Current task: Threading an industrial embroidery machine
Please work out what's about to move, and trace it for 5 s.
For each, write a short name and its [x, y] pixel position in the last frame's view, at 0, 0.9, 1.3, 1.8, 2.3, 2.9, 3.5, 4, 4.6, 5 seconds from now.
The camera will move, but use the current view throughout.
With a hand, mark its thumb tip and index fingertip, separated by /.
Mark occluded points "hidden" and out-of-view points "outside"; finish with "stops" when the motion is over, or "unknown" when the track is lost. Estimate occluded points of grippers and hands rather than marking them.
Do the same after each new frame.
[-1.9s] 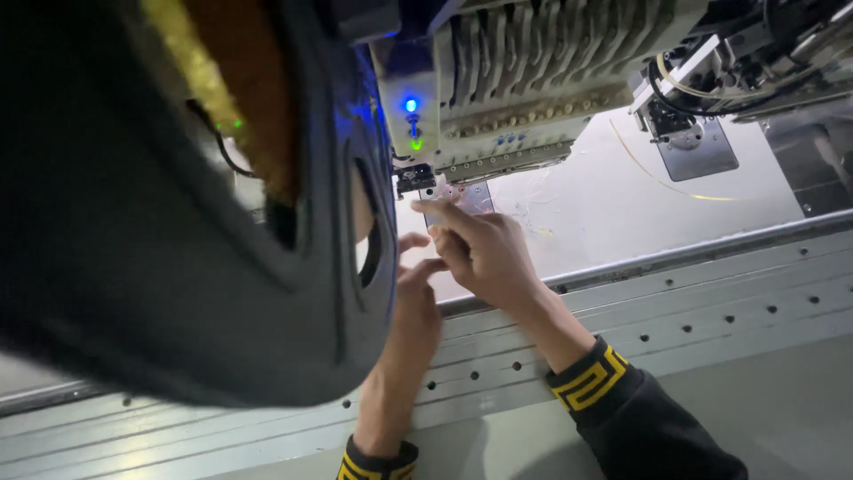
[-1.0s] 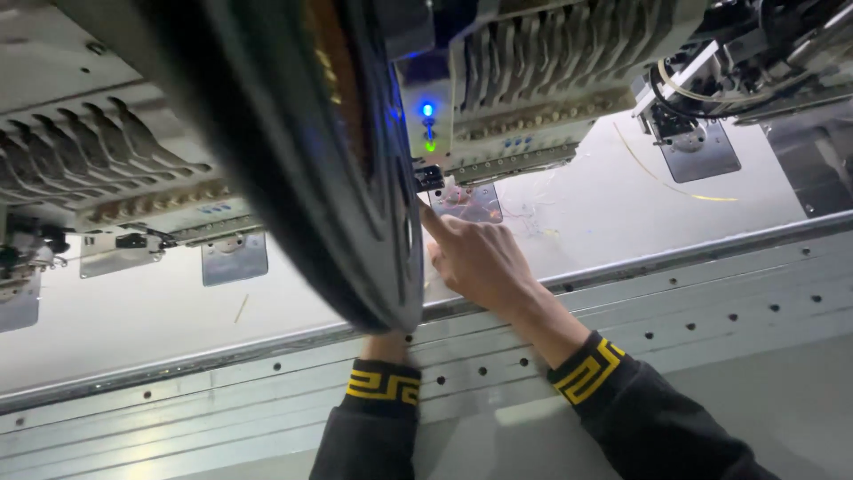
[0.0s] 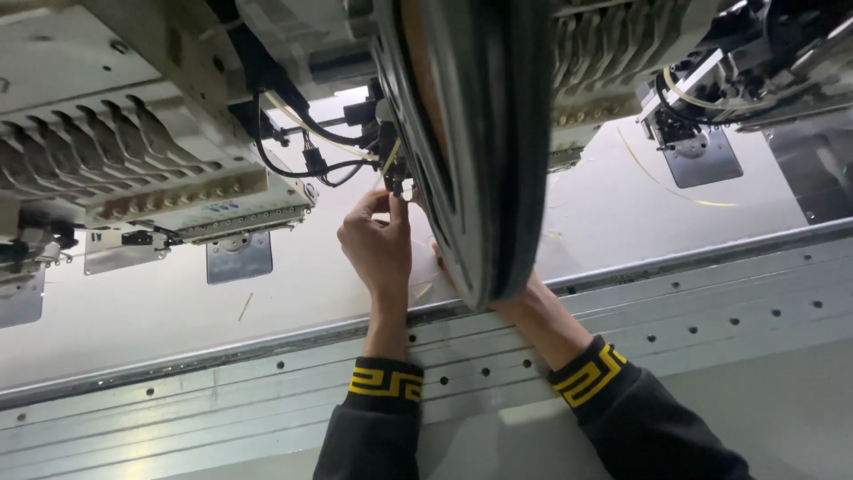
tangle of loose thread scraps: [536, 220] [536, 220] [536, 220] [536, 220] [536, 220] [536, 220] [592, 207] [611, 212] [635, 218] [651, 222]
left hand: [394, 193]/[397, 194] [398, 189]/[406, 202] [398, 189]/[408, 203] [397, 192]/[406, 204] [367, 223]/[368, 231] [507, 246]/[423, 215] [597, 232]/[537, 187] [696, 224]/[676, 163] [639, 204]/[595, 158] [655, 189]/[629, 146]
right hand: [474, 226]/[459, 195] [482, 236]/[471, 208] [481, 237]/[471, 211] [445, 231]/[432, 197] [463, 223]/[447, 199] [577, 232]/[563, 195] [655, 227]/[647, 180] [709, 228]/[696, 221] [737, 224]/[728, 245] [787, 206]/[769, 221]

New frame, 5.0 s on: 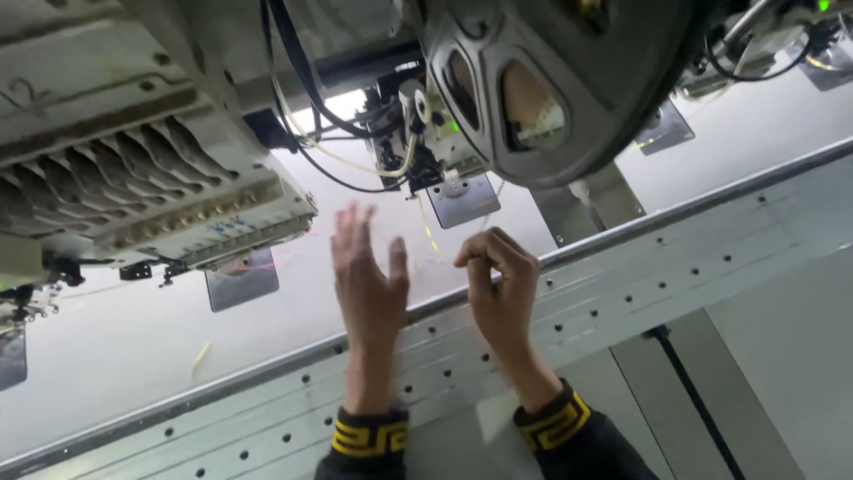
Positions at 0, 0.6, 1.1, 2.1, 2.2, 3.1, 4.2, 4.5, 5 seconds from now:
thin pink embroidery thread: hidden [294, 256] [294, 256] [317, 245] [307, 251] [274, 271] [261, 263] [252, 272] [254, 281]
left hand: [399, 240]/[372, 203] [402, 259]/[386, 233] [403, 259]/[391, 233] [276, 242]/[278, 234] [282, 242]/[289, 244] [279, 278]/[298, 288] [311, 329]/[313, 321] [308, 324]/[314, 318] [231, 253]/[240, 255]
right hand: [477, 251]/[456, 269] [477, 247]/[456, 257] [474, 247]/[455, 258] [469, 250]/[450, 258] [471, 250]/[452, 256] [463, 250]/[443, 261] [270, 258]/[274, 256] [273, 266]/[267, 272] [278, 268]/[273, 273]

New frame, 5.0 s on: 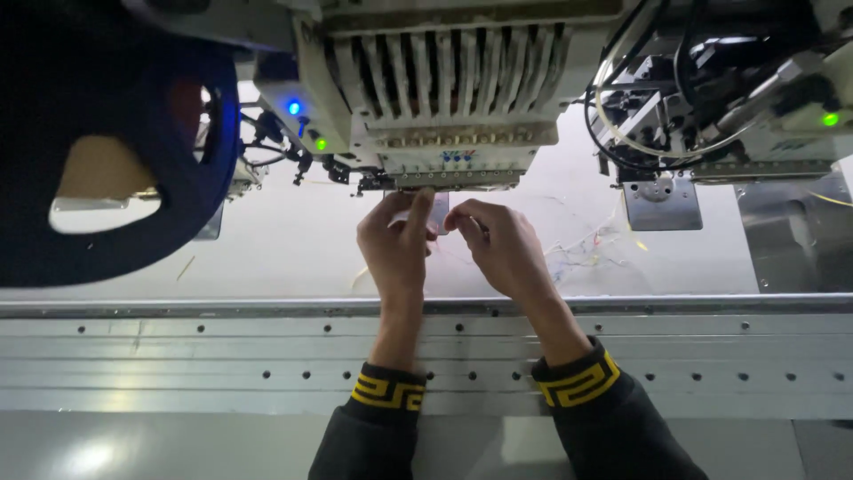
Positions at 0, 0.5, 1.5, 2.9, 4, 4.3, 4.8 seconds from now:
left hand: [429, 191]/[430, 196] [404, 204]/[407, 199] [387, 175]/[384, 173] [399, 186]/[401, 183] [433, 232]/[441, 231] [442, 203]/[443, 206] [441, 229]/[461, 233]
right hand: [454, 221]/[445, 223] [458, 220]/[446, 223] [458, 220]/[445, 222] [455, 220]/[443, 223] [458, 229]/[444, 236] [465, 242]/[456, 251] [474, 265]/[474, 277]

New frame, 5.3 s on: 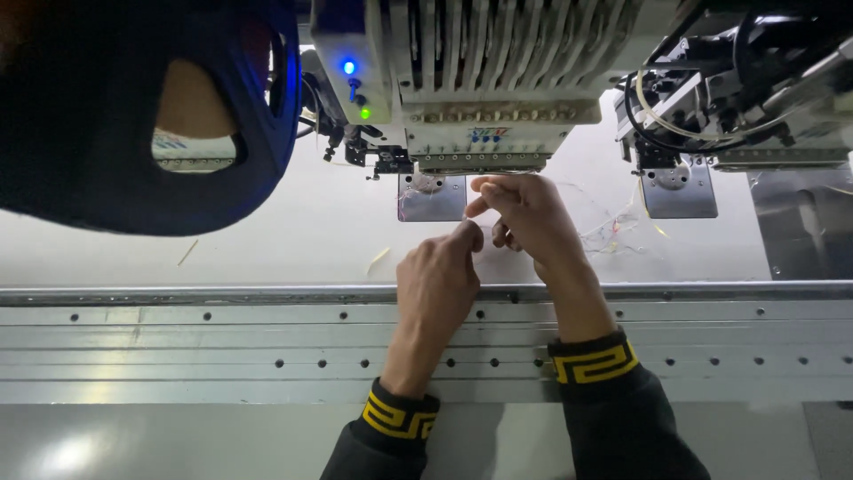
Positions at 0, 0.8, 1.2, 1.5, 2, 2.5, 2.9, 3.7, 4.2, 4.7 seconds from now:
thin pink embroidery thread: [467, 220] [475, 237] [474, 234] [471, 235] [471, 235] [473, 234] [474, 235] [478, 233] [477, 236] [463, 226]
left hand: [466, 244]/[478, 251] [470, 281]/[480, 282] [467, 276]/[482, 278] [466, 273]/[484, 277] [466, 275]/[482, 276] [462, 270]/[481, 270] stops
right hand: [486, 187]/[476, 182] [488, 199]/[480, 194] [496, 199]/[475, 195] [494, 210]/[464, 199] [498, 196]/[479, 194] [494, 179]/[471, 170] [490, 183]/[476, 174] [476, 188]/[474, 201] [481, 202]/[468, 196] [472, 195]/[445, 190]

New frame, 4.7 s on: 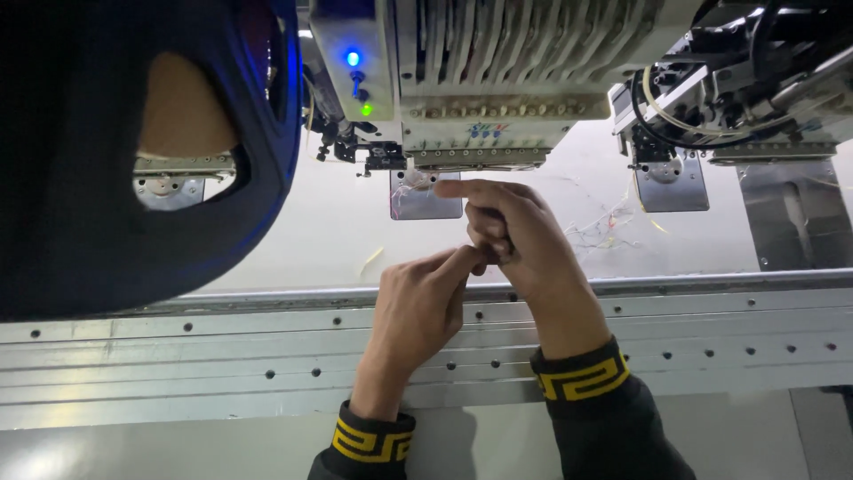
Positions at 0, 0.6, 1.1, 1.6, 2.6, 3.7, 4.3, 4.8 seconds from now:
right hand: [473, 194]/[443, 189] [479, 184]/[458, 172] [469, 185]/[457, 173] [459, 194]/[449, 186] [474, 185]/[448, 174] [464, 188]/[446, 164] [453, 194]/[449, 209] [469, 186]/[443, 177]

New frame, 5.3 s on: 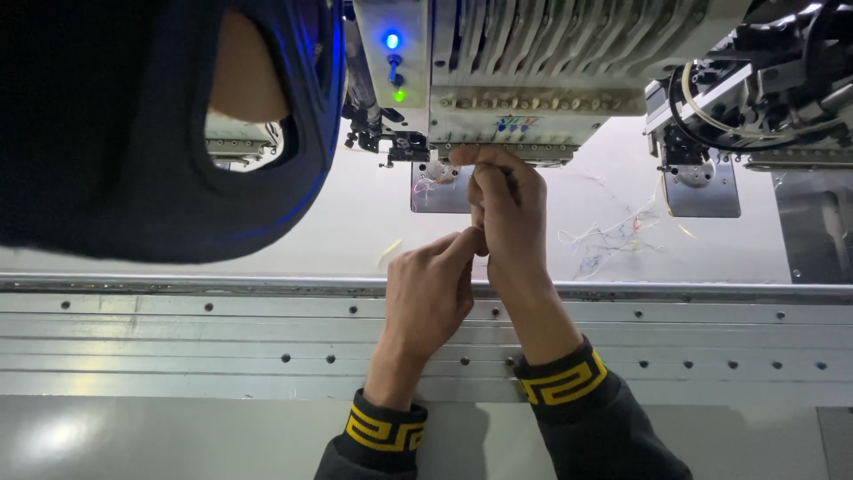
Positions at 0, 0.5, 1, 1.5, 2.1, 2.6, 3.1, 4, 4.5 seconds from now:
gold sequin strip: [684, 228] [684, 228] [684, 228] [684, 228] [684, 228] [849, 233] outside [715, 286] [712, 282]
left hand: [463, 258]/[484, 255] [463, 259]/[480, 254] [468, 258]/[485, 256] [510, 252]/[517, 245] [696, 246]/[692, 251] [679, 187]/[673, 190] [689, 189]/[706, 172] [682, 182]/[678, 171] [690, 182]/[681, 177]
right hand: [478, 175]/[453, 159] [474, 176]/[451, 169] [478, 165]/[456, 153] [583, 220]/[563, 206] [776, 253]/[792, 189] outside/[842, 190] outside [766, 203]/[775, 167] [714, 180]/[698, 184]

